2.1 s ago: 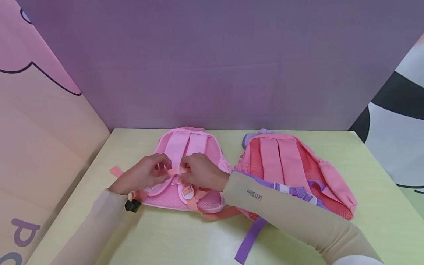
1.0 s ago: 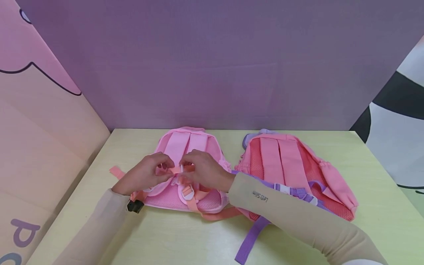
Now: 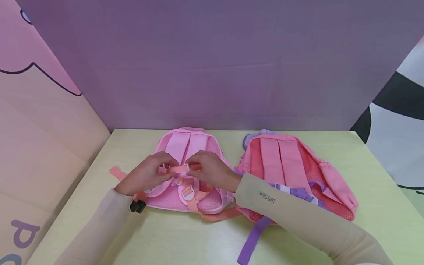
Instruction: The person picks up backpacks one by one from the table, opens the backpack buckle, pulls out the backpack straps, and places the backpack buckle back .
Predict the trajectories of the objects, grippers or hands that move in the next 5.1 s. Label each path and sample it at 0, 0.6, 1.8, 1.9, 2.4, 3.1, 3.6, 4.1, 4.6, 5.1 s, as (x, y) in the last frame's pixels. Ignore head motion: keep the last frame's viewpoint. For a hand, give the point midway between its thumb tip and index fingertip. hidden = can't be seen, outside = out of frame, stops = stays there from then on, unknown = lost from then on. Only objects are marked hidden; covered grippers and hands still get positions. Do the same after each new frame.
left hand: (186, 171) (184, 172) (187, 176) (188, 175) (195, 166) (211, 166) (230, 173) (251, 183) (276, 185) (284, 183)
right hand: (196, 168) (204, 167) (214, 171) (215, 171) (237, 170) (274, 173) (293, 183) (291, 191) (289, 185) (288, 182)

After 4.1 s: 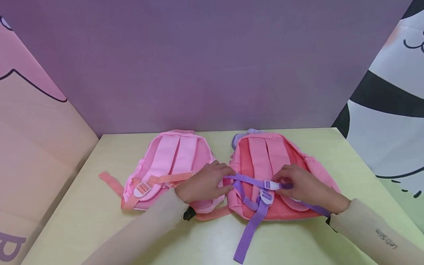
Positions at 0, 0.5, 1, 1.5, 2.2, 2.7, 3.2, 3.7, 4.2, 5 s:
left hand: (241, 180) (264, 181) (272, 178) stops
right hand: (280, 186) (277, 180) stops

